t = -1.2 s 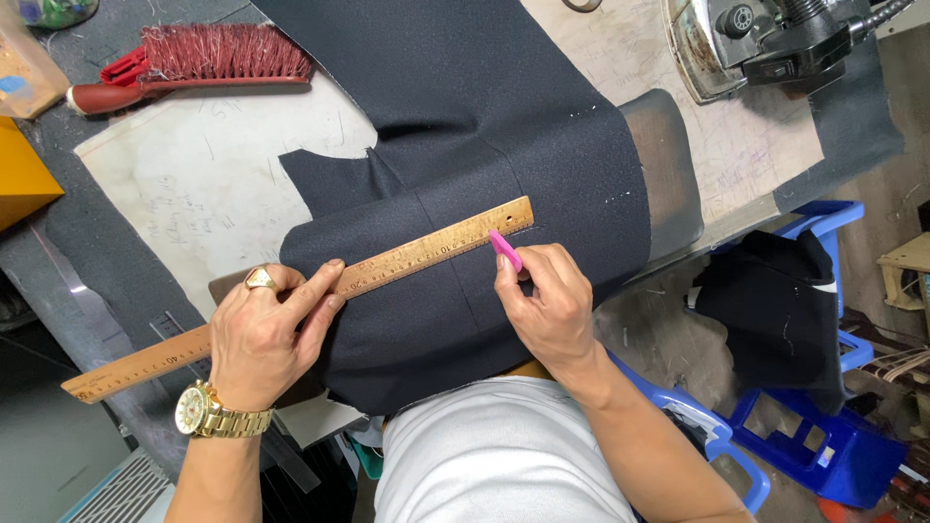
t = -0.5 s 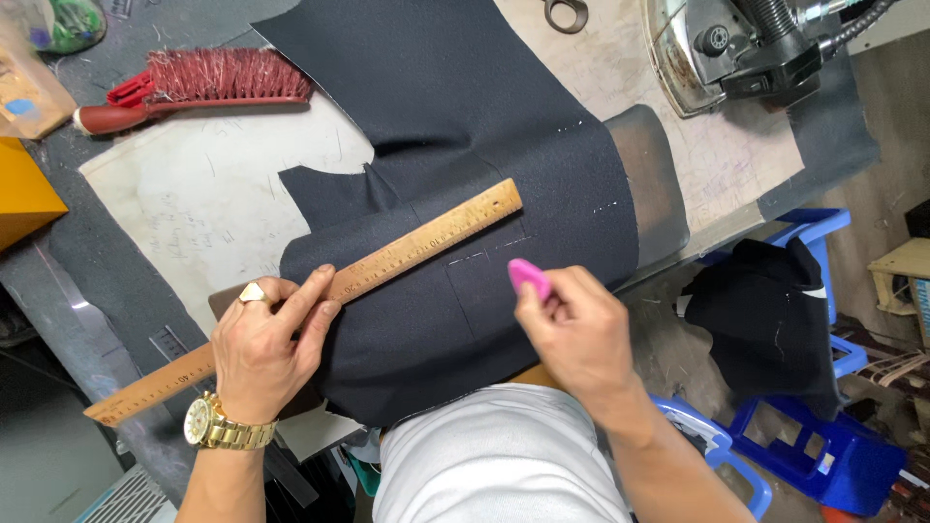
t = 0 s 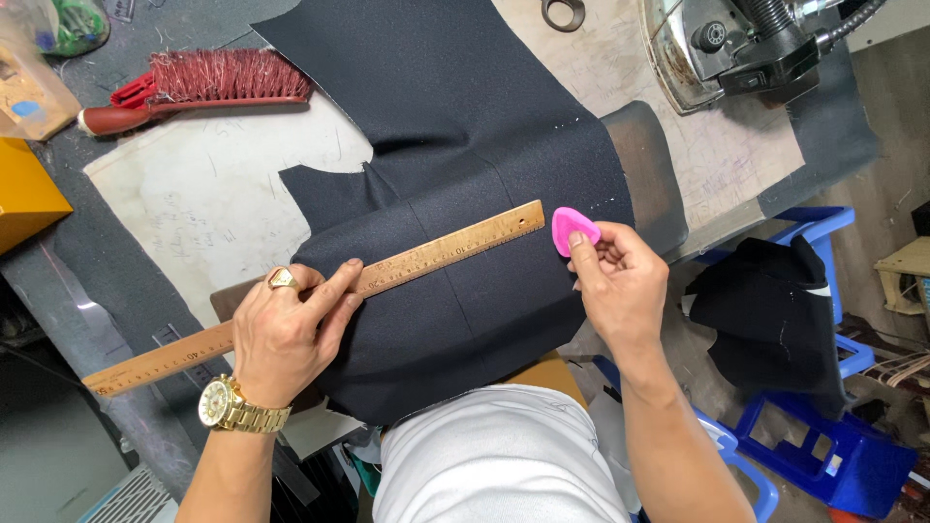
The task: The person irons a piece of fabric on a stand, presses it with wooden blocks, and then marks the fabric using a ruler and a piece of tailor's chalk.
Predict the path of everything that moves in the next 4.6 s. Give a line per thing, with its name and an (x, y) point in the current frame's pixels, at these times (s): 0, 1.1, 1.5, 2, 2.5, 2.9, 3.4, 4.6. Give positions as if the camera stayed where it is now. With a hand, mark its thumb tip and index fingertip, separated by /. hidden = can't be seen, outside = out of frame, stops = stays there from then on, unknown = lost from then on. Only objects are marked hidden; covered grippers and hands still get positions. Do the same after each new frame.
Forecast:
wooden ruler: (314, 298) (321, 298) (314, 298) (311, 298) (308, 297) (317, 282) (160, 350) (363, 308)
pink tailor's chalk: (573, 231) (561, 208) (584, 223) (438, 276) (427, 279) (423, 275) (582, 234) (601, 152)
left hand: (352, 292)/(356, 268) (353, 290)/(358, 264) (352, 290)/(357, 267) (351, 290)/(353, 264) (349, 290)/(351, 264) (338, 281)/(338, 252) (166, 349)/(169, 355) (360, 309)/(351, 320)
right hand: (575, 238)/(577, 233) (562, 220)/(565, 216) (583, 231)/(587, 225) (441, 286)/(443, 295) (428, 286)/(434, 299) (428, 281)/(433, 295) (579, 243)/(580, 255) (600, 161)/(591, 154)

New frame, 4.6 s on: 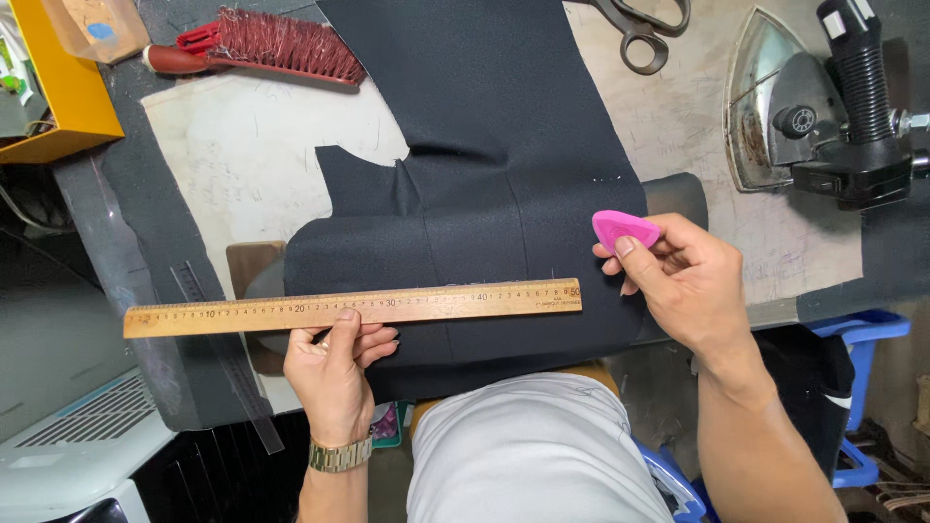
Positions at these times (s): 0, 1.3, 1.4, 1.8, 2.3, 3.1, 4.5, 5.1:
wooden ruler: (353, 308) (335, 307) (336, 306) (350, 306) (119, 390) (174, 348) (195, 402) (195, 402)
pink tailor's chalk: (623, 230) (420, 279) (453, 278) (570, 270) (402, 205) hidden hidden hidden
dark navy fabric piece: (472, 196) (472, 196) (472, 196) (472, 196) (472, 196) (472, 196) hidden (518, 213)
grey padded ironing stand: (477, 269) (477, 269) (477, 269) (477, 269) (477, 269) (477, 269) (462, 281) (502, 466)
left hand: (349, 310)/(340, 316) (351, 304)/(338, 316) (349, 304)/(337, 316) (348, 307)/(335, 316) (157, 405)/(158, 390) (181, 384)/(170, 377) (417, 323)/(427, 313) (456, 490)/(456, 461)
right hand: (619, 240)/(613, 228) (431, 286)/(425, 273) (463, 285)/(456, 273) (588, 276)/(574, 266) (411, 217)/(395, 205) (94, 36)/(125, 22) unknown

